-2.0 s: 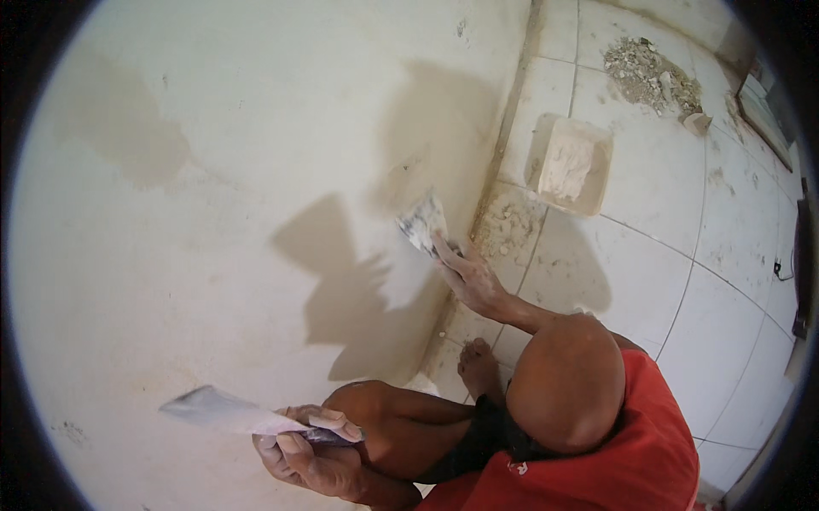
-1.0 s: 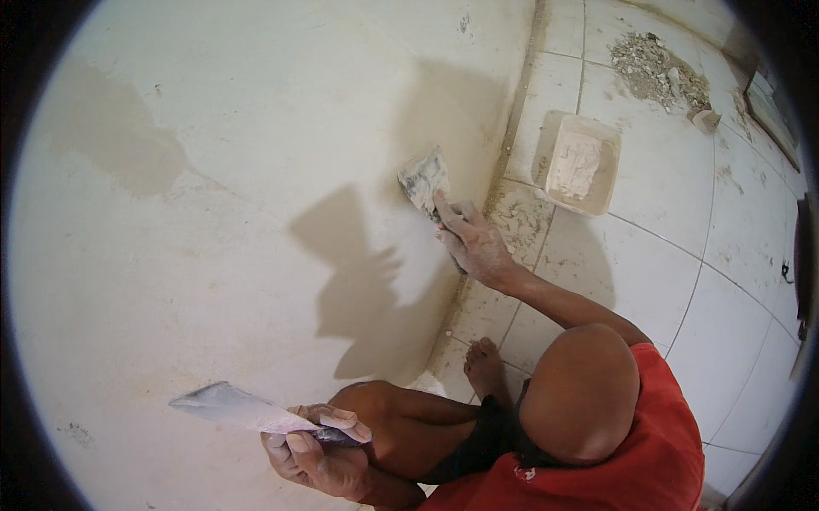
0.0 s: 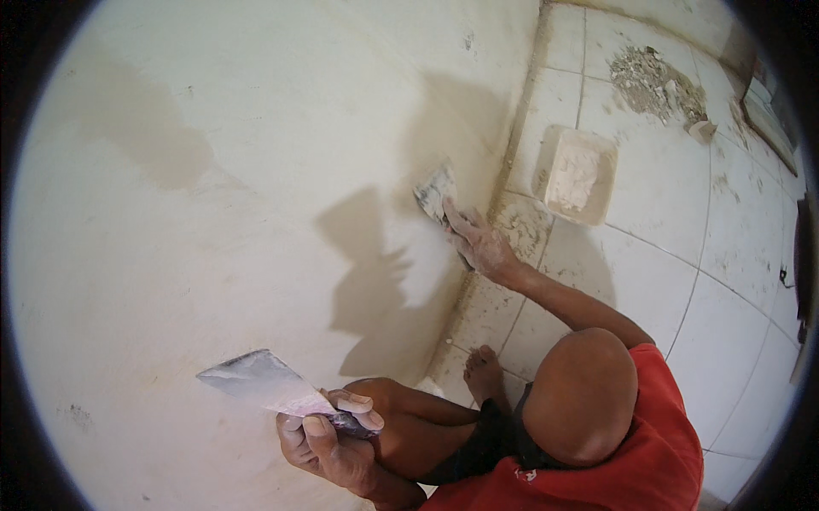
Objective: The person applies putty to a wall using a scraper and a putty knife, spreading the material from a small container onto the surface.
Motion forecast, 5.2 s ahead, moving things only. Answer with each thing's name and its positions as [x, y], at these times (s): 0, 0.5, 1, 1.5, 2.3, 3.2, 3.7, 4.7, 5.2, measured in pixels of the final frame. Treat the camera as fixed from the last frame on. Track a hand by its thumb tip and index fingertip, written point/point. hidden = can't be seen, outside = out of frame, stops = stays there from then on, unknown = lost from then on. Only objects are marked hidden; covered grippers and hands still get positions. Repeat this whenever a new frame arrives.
putty knife with black and orange handle: [445, 217] [434, 268] [482, 290] [591, 167] [605, 166] [456, 63] outside outside outside
metal scraper with dark handle: [297, 396] [321, 395] [331, 370] [330, 389] [361, 393] [350, 374] [350, 377] [356, 376] [358, 372]
left hand: [302, 418]/[308, 393] [313, 418]/[327, 399] [327, 390]/[346, 380] [325, 409]/[339, 397] [335, 407]/[355, 395] [351, 394]/[369, 379] [351, 395]/[366, 381] [355, 392]/[369, 381] [356, 388]/[368, 375]
right hand: [458, 241]/[448, 203] [440, 286]/[430, 250] [507, 307]/[492, 283] [607, 175]/[603, 169] [605, 174]/[605, 172] [462, 86]/[456, 60] [449, 0]/outside outside outside

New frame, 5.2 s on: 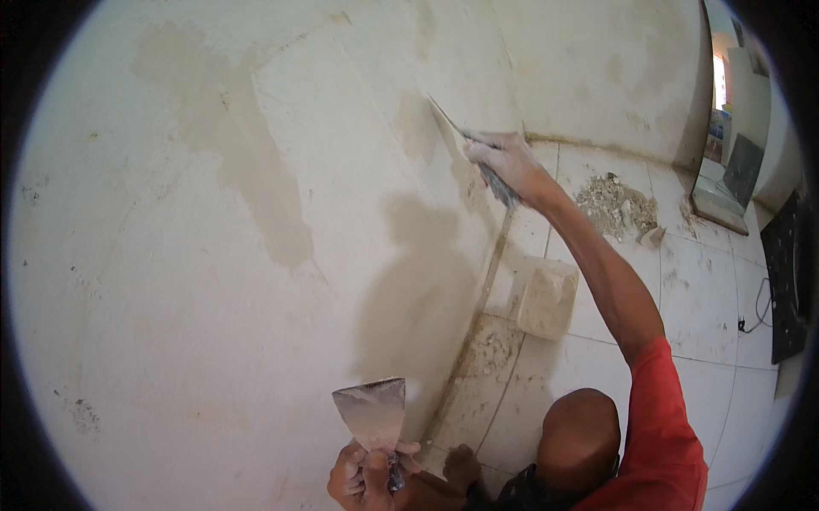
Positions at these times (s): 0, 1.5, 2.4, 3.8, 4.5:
putty knife with black and orange handle: [470, 144] [471, 234] [489, 217] [480, 307] [546, 299]
metal scraper with dark handle: [376, 434] [366, 443] [380, 437] [422, 408] [431, 400]
left hand: [376, 446]/[382, 439] [369, 454]/[381, 451] [385, 447]/[395, 449] [413, 432]/[428, 428] [426, 427]/[425, 408]
right hand: [469, 157]/[465, 140] [473, 238]/[472, 233] [486, 218]/[484, 227] [485, 318]/[477, 307] [554, 316]/[548, 316]

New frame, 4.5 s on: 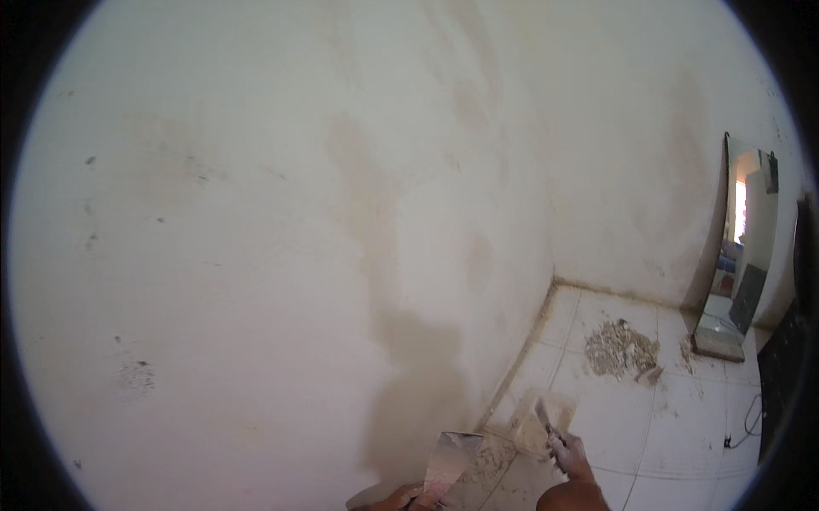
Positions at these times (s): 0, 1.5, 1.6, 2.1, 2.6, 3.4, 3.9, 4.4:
putty knife with black and orange handle: [549, 424] [540, 450] [543, 450] [575, 414] [567, 401] [568, 420] [589, 421] [615, 388]
metal scraper with dark handle: [443, 475] [458, 460] [466, 464] [495, 428] [518, 440] [530, 454] [516, 450] [534, 416]
left hand: [433, 495]/[434, 482] [444, 478]/[454, 477] [454, 485]/[466, 492] [502, 440]/[497, 438] [529, 449]/[523, 444] [547, 457]/[540, 457] [520, 455]/[524, 457] [534, 423]/[542, 430]
right hand: [553, 438]/[548, 438] [540, 452]/[532, 457] [536, 454]/[536, 465] [584, 414]/[585, 418] [573, 398]/[574, 397] [575, 427]/[574, 426] [602, 422]/[599, 416] [620, 401]/[620, 394]

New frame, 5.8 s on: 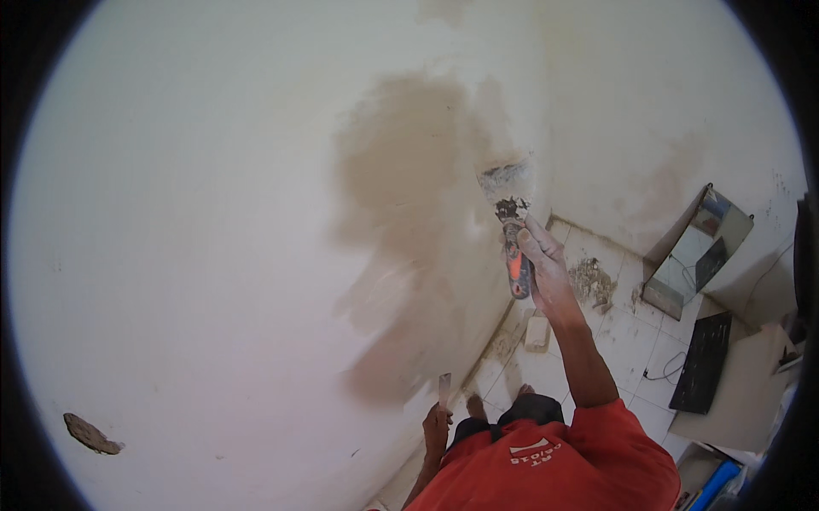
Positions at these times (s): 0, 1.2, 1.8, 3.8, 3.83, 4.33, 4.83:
putty knife with black and orange handle: [513, 220] [431, 197] [458, 242] [466, 200] [465, 200] [444, 211] [402, 267]
metal scraper with dark handle: [444, 399] [429, 428] [424, 421] [411, 417] stops
left hand: [442, 409]/[450, 413] [429, 438]/[437, 443] [422, 432]/[430, 435] [404, 426]/[410, 435] [404, 426]/[410, 435] [405, 430]/[411, 438] [405, 433]/[410, 440]
right hand: [524, 229]/[509, 218] [449, 215]/[437, 191] [459, 257]/[461, 230] [460, 202]/[459, 195] [458, 203]/[457, 195] [430, 215]/[442, 195] [392, 277]/[420, 235]

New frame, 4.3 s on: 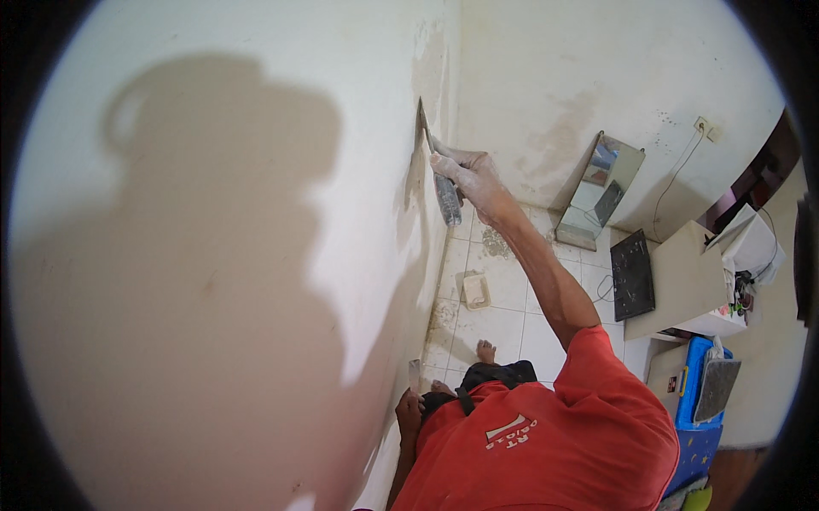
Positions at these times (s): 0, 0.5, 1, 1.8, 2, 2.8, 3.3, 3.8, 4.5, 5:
putty knife with black and orange handle: [436, 157] [426, 194] [480, 177] [431, 153] [427, 151] [424, 143] [454, 113] [426, 145] [448, 92] [464, 151]
metal scraper with dark handle: [415, 382] [413, 384] [411, 383] [440, 366] [441, 364] stops
left hand: [413, 394]/[421, 399] [414, 397]/[421, 402] [413, 396]/[421, 401] [443, 377]/[453, 381] [444, 375]/[454, 378] [443, 370]/[447, 365] [444, 371]/[450, 367] stops
right hand: [434, 158]/[427, 150] [430, 196]/[428, 173] [493, 196]/[490, 168] [449, 146]/[443, 131] [444, 142]/[442, 132] [445, 136]/[441, 120] [471, 112]/[468, 106] [441, 140]/[440, 127] [467, 87]/[466, 81] [474, 157]/[462, 149]

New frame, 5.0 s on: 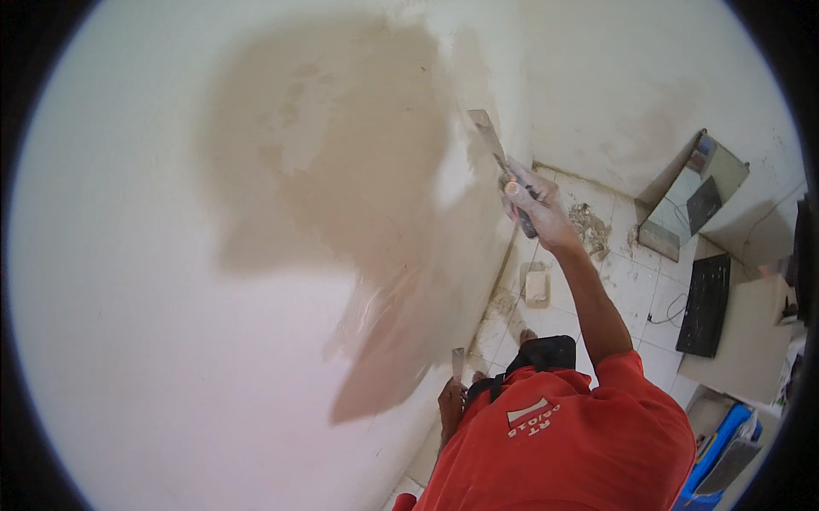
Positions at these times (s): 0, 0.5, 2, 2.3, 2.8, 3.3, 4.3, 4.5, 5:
putty knife with black and orange handle: [503, 166] [461, 157] [454, 218] [452, 237] [499, 344] [508, 376] [542, 322] [507, 215] [455, 182]
metal scraper with dark handle: [457, 370] [444, 391] [440, 379] [444, 381] [440, 373] [440, 393] [441, 361] [444, 374] [437, 377]
left hand: [456, 382]/[465, 386] [442, 402]/[450, 405] [438, 390]/[444, 395] [438, 392]/[446, 398] [433, 383]/[443, 392] [432, 399]/[449, 399] [440, 372]/[447, 353] [443, 382]/[450, 363] [431, 392]/[435, 376]
right hand: [512, 180]/[503, 159] [465, 179]/[462, 153] [452, 237]/[451, 209] [447, 247]/[447, 218] [515, 367]/[505, 356] [519, 392]/[511, 367] [552, 331]/[542, 332] [512, 228]/[507, 238] [452, 185]/[459, 170]

